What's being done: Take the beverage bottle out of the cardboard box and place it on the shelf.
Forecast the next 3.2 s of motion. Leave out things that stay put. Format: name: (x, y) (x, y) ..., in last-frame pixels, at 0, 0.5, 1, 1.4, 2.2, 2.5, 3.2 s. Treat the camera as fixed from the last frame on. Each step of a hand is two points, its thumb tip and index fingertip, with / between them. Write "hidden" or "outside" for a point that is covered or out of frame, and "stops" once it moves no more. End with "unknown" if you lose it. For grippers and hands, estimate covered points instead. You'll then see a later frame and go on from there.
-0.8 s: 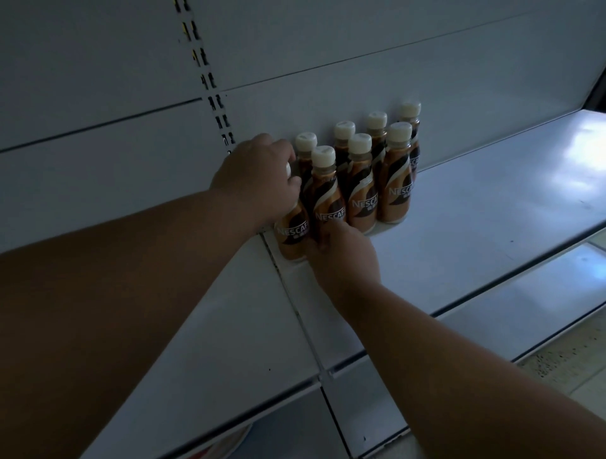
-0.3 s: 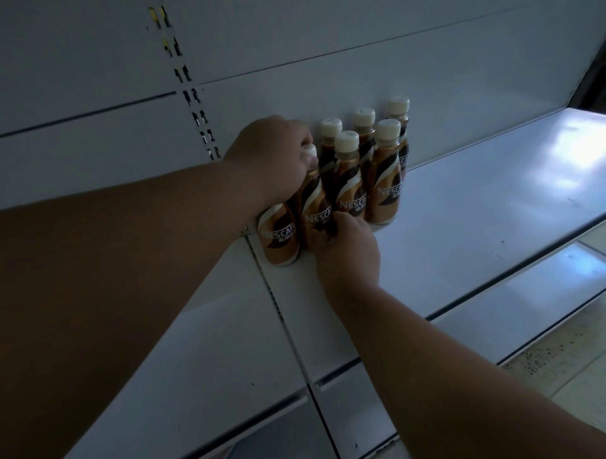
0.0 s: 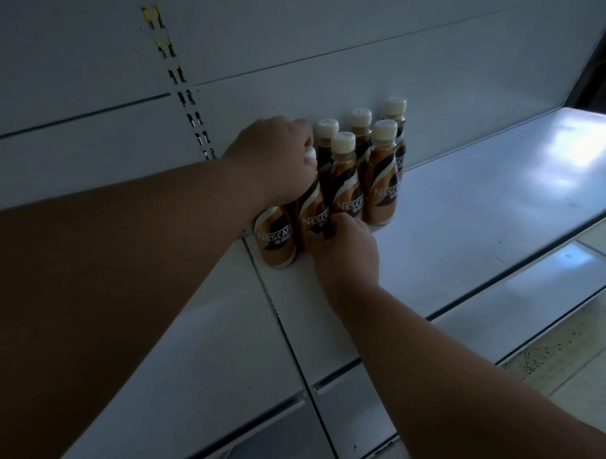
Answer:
Nescafe coffee bottle: (382, 177) (382, 177) (382, 177) (376, 178) (368, 184) stops
left hand: (311, 154)/(305, 144) (349, 146)/(349, 125) (377, 129)/(364, 109) (388, 129)/(380, 119) (404, 102)/(408, 89) (405, 105)/(410, 92) (395, 103)/(403, 98)
right hand: (314, 228)/(324, 226) (346, 213)/(359, 204) (379, 203)/(401, 192) (374, 203)/(382, 184) (388, 162)/(403, 161) (389, 168)/(400, 158) (388, 160)/(399, 155)

